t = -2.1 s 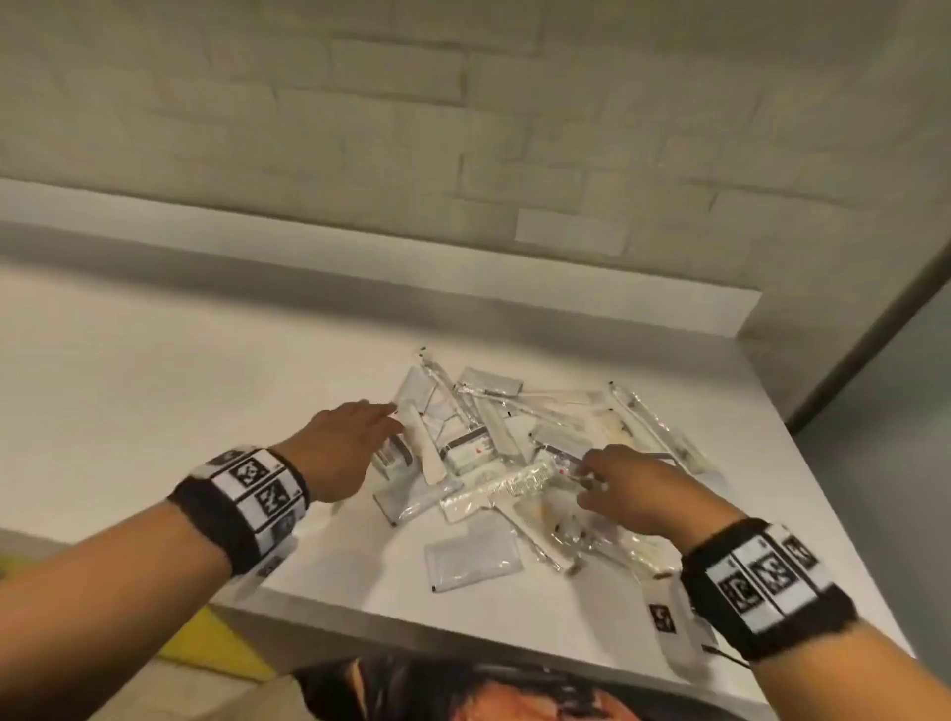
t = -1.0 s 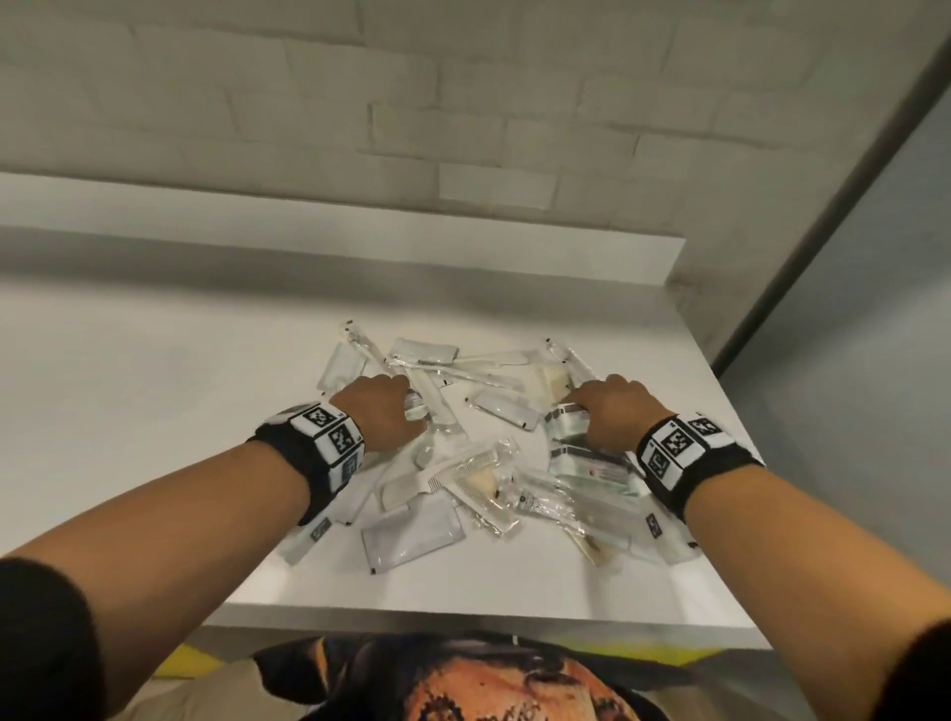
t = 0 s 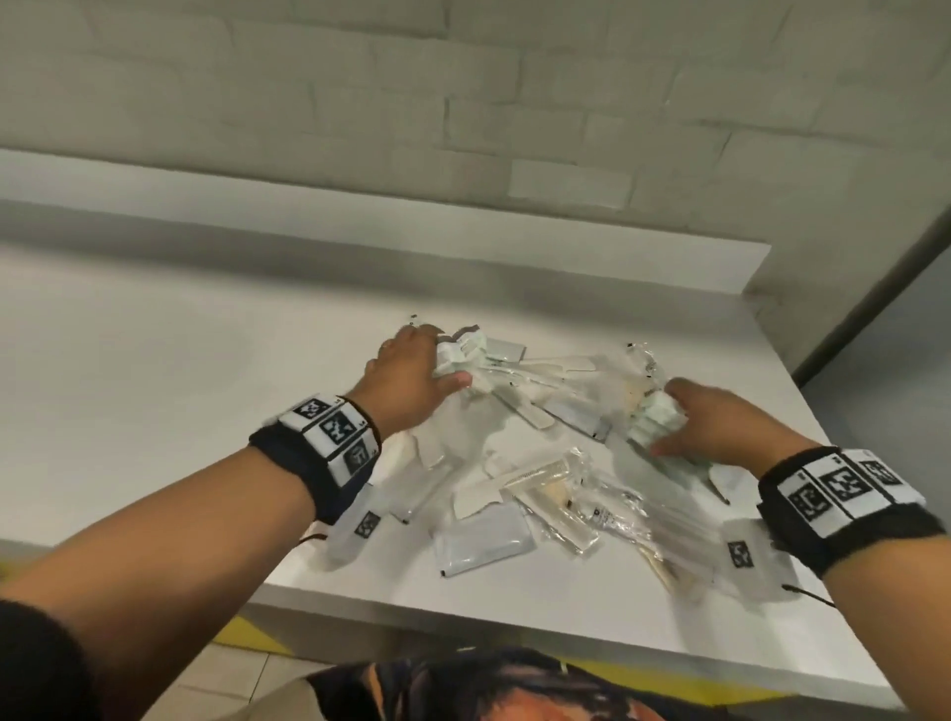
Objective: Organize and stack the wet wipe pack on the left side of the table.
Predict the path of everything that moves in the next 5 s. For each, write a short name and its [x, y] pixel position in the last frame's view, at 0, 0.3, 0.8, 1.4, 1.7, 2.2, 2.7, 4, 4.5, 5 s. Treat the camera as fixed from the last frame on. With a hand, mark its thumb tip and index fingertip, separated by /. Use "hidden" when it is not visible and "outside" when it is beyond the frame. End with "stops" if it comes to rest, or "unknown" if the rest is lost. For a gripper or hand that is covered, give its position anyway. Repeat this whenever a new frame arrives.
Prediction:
teal wet wipe pack: [458, 354] [322, 386] [291, 370] [268, 366] [265, 368] [277, 406] stops
teal wet wipe pack: [470, 424] [470, 424] [470, 424] [331, 423] [317, 409] [317, 383] [326, 385] [306, 388] stops
teal wet wipe pack: hidden hidden hidden hidden hidden hidden [389, 397] [324, 358] stops
teal wet wipe pack: hidden hidden hidden hidden hidden hidden hidden hidden [453, 358] [359, 359]
teal wet wipe pack: [655, 419] [405, 394] [414, 384] [423, 374] stops
left hand: [470, 373]/[441, 337] [324, 411]/[318, 369] [295, 382]/[287, 366] [270, 356]/[294, 354] [271, 358]/[295, 356] [297, 404]/[292, 358] [314, 379]/[333, 371] [310, 377]/[326, 339] [328, 362]/[351, 352] [323, 361]/[326, 349]
right hand: [648, 451]/[655, 408] [400, 428]/[408, 377] [368, 399]/[390, 343] [343, 386]/[340, 398] [320, 431]/[329, 404] [328, 393]/[332, 360] [408, 417]/[420, 390] [367, 333]/[367, 315] [446, 377]/[468, 343] [357, 330]/[367, 349]

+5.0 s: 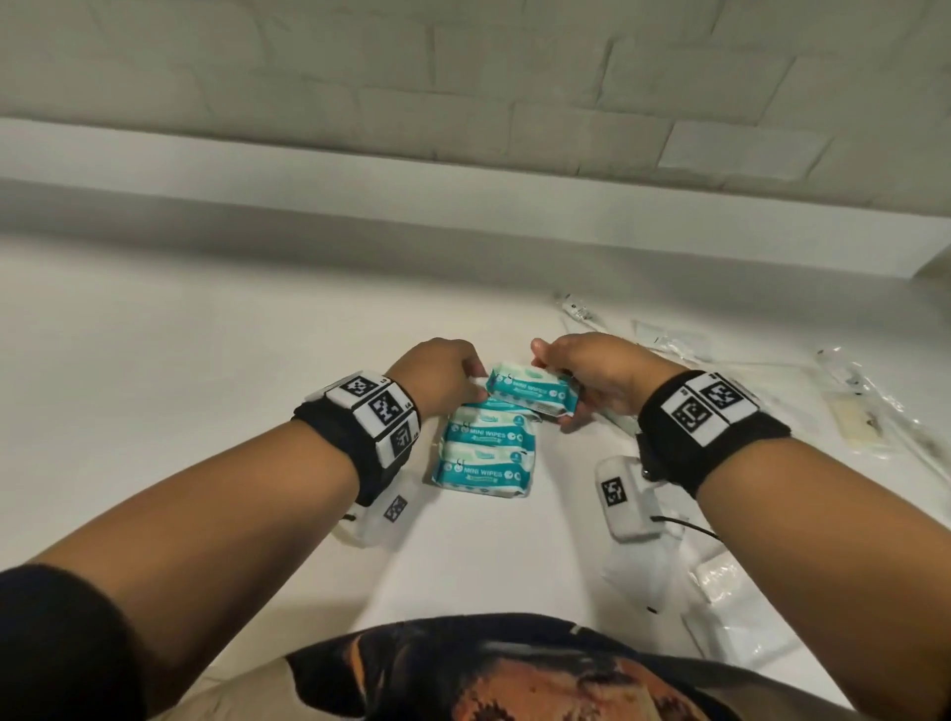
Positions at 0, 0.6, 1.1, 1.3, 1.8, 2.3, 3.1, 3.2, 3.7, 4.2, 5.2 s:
teal wet wipe pack: [484, 473] [484, 473] [484, 473] [484, 473] [484, 473] [484, 473] [502, 467] [501, 457] [501, 340] [506, 299] [483, 300]
teal wet wipe pack: [489, 436] [489, 436] [489, 436] [489, 436] [489, 436] [489, 436] [514, 434] [512, 426] [509, 322] [511, 283] [486, 277]
teal wet wipe pack: [496, 409] [496, 409] [496, 409] [496, 409] [496, 409] [496, 409] [523, 401] [521, 394] [513, 301] [514, 265] [490, 261]
teal wet wipe pack: [532, 389] [509, 370] [511, 371] [512, 370] [513, 370] [511, 373] [491, 367] [490, 360] [487, 282] [489, 251] [491, 243]
teal wet wipe pack: [627, 405] [627, 405] [588, 423] [591, 424] [511, 324] [505, 344] [487, 340] [488, 334] [486, 265] [488, 236] [493, 227]
left hand: [485, 392]/[480, 373] [486, 391]/[490, 364] [490, 389]/[494, 363] [489, 389]/[493, 363] [490, 392]/[493, 366] [490, 394]/[493, 366] [493, 484]/[523, 380] [491, 476]/[521, 371] [499, 362]/[510, 281] [500, 320]/[510, 249] [465, 177]/[498, 223]
right hand: [533, 355]/[536, 374] [567, 325]/[561, 326] [598, 397]/[599, 411] [599, 387]/[610, 403] [521, 339]/[509, 304] [510, 337]/[509, 323] [527, 347]/[503, 344] [527, 343]/[502, 340] [513, 276]/[507, 278] [511, 254]/[498, 240] [528, 202]/[508, 231]

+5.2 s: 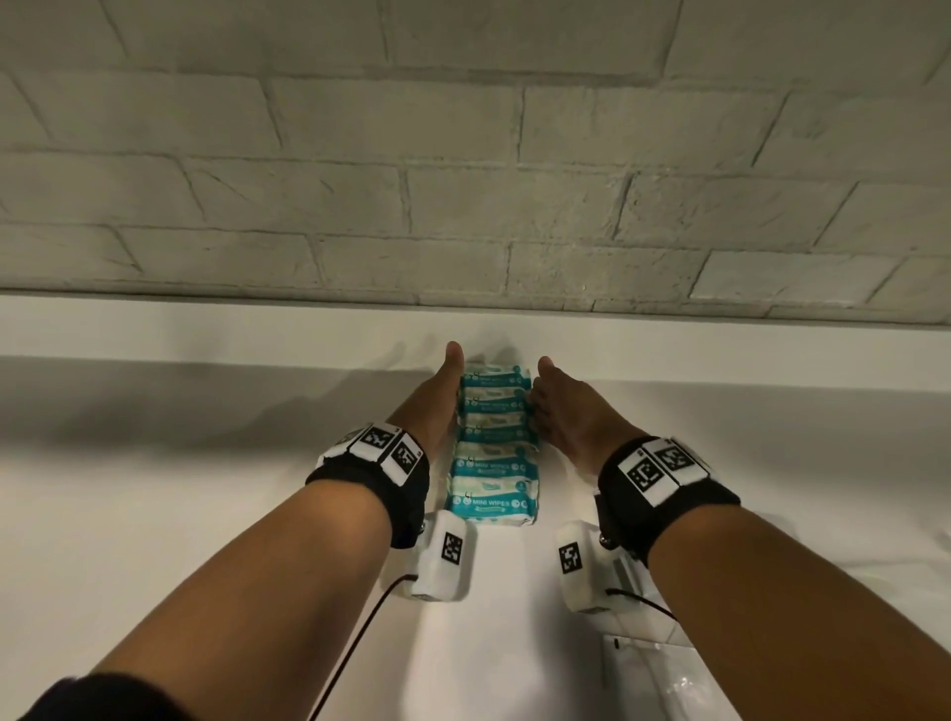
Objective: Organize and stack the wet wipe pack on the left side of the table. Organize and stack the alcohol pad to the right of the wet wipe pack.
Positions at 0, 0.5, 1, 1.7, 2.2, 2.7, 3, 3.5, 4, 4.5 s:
bunch of white alcohol pad sachets: [748, 536] [748, 536] [748, 536] [748, 536] [748, 536] [748, 536] [748, 536] [728, 519] [749, 552] outside
left hand: [458, 339]/[503, 387] [447, 376]/[504, 410] [438, 396]/[482, 422] [436, 401]/[511, 432] [451, 404]/[491, 429] [668, 608]/[654, 563] [656, 660]/[670, 623] [675, 666]/[639, 630] [665, 661]/[660, 613] outside
right hand: [540, 362]/[515, 390] [550, 391]/[524, 415] [566, 392]/[556, 426] [521, 543]/[511, 450] [528, 521]/[509, 461] [827, 678]/[771, 598] outside/[901, 653] [762, 559]/[724, 529] [793, 592]/[774, 537] outside

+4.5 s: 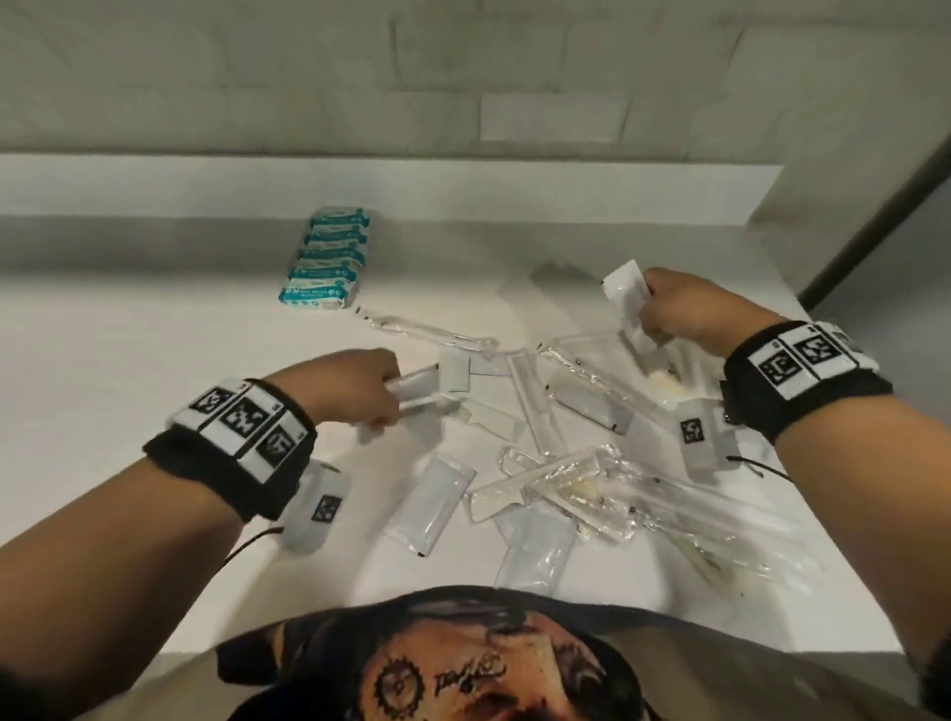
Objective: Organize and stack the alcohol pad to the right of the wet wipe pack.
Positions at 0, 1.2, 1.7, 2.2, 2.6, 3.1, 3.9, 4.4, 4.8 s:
bunch of white alcohol pad sachets: [627, 293] [626, 357] [777, 395] [751, 430] [738, 424] [505, 278] [485, 261] [449, 260] [475, 266]
left hand: [388, 416]/[391, 397] [450, 515]/[420, 501] [619, 407]/[603, 397] [639, 376]/[623, 380] [567, 338]/[584, 360] [541, 293]/[553, 268] [506, 287]/[516, 265] [484, 274]/[493, 255] [511, 289]/[508, 273]
right hand: [650, 323]/[633, 317] [629, 396]/[633, 373] [809, 429]/[789, 388] [784, 474]/[756, 408] [771, 468]/[747, 421] [510, 275]/[514, 288] [553, 270]/[539, 265] [574, 261]/[609, 219] [543, 313]/[594, 312]

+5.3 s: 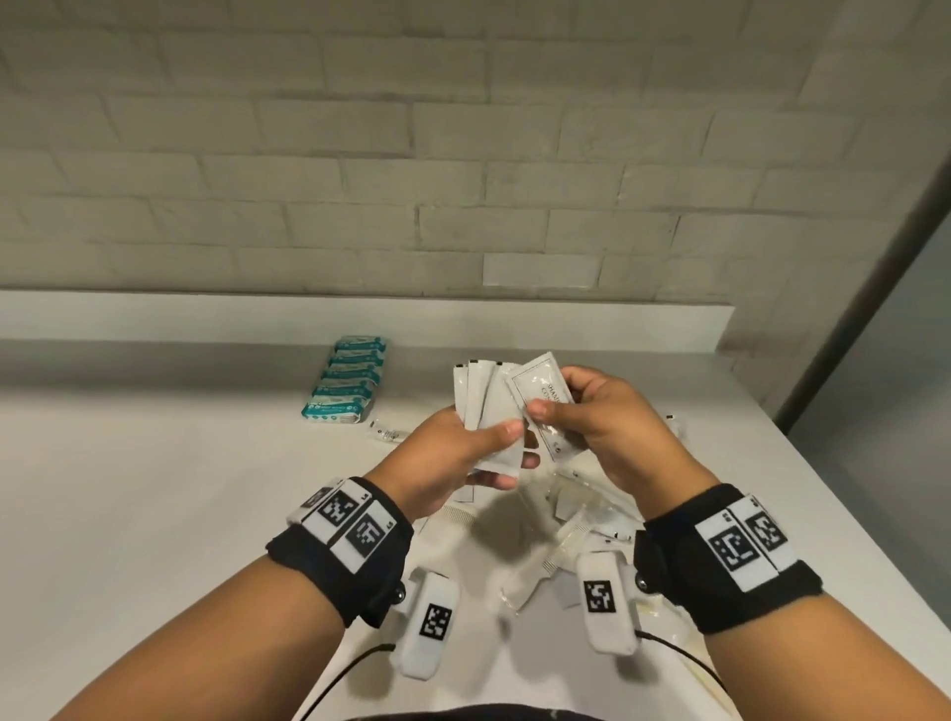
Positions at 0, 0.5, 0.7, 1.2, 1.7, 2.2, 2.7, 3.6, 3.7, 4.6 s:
bunch of white alcohol pad sachets: [505, 404] [442, 371] [458, 400] [431, 436] [415, 441] [472, 413] [471, 421] [516, 397] [520, 400] [550, 403]
left hand: [520, 414]/[531, 407] [490, 389]/[487, 385] [494, 414]/[488, 398] [460, 441]/[459, 443] [432, 444]/[450, 447] [476, 418]/[485, 402] [473, 407]/[472, 407] [510, 435]/[509, 414] [515, 438]/[517, 417] [456, 394]/[448, 381]
right hand: [530, 408]/[527, 388] [550, 445]/[528, 440] [531, 440]/[526, 439] [522, 466]/[543, 479] [502, 426]/[511, 416] [491, 411]/[494, 399] [513, 439]/[507, 426] [526, 377]/[540, 366] [518, 390]/[540, 366] [546, 437]/[535, 414]

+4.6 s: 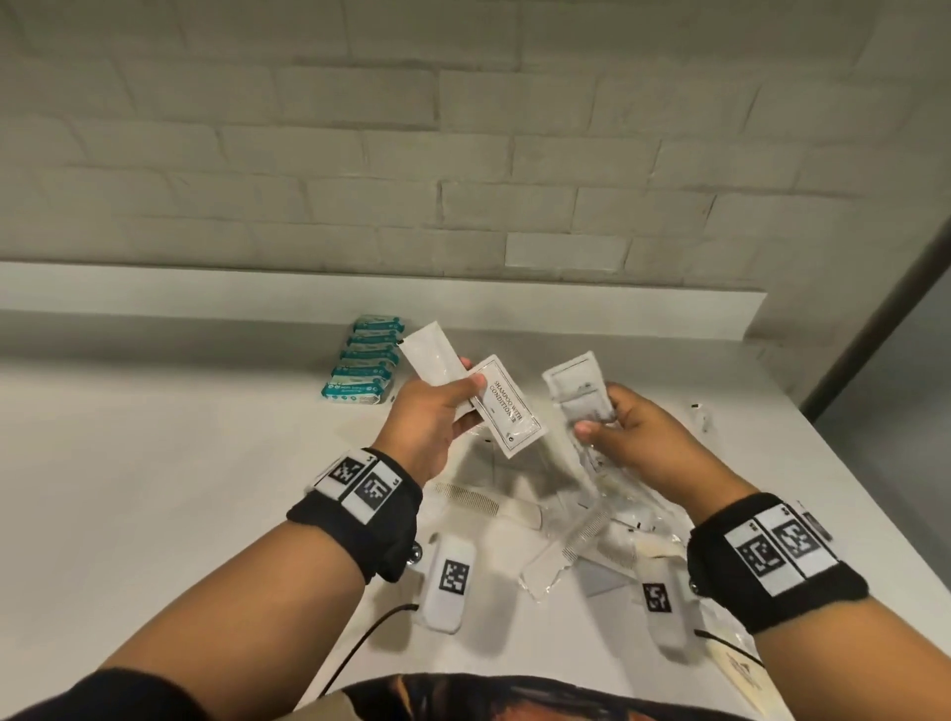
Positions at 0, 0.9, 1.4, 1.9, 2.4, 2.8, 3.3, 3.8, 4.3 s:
bunch of white alcohol pad sachets: [580, 391] [578, 408] [550, 392] [543, 391] [475, 404] [492, 420] [497, 420] [481, 386] [468, 361]
left hand: [482, 379]/[474, 365] [496, 405]/[494, 381] [528, 396]/[528, 394] [518, 381]/[534, 382] [496, 354]/[505, 370] [511, 386]/[527, 398] [515, 359]/[544, 380] [480, 353]/[496, 365] [467, 368]/[461, 342]
right hand: [574, 425]/[563, 401] [568, 418]/[564, 393] [537, 389]/[548, 370] [535, 397]/[540, 381] [479, 466]/[513, 316] [481, 500]/[482, 312] [478, 482]/[468, 313] [468, 436]/[473, 387] [482, 383]/[480, 364]

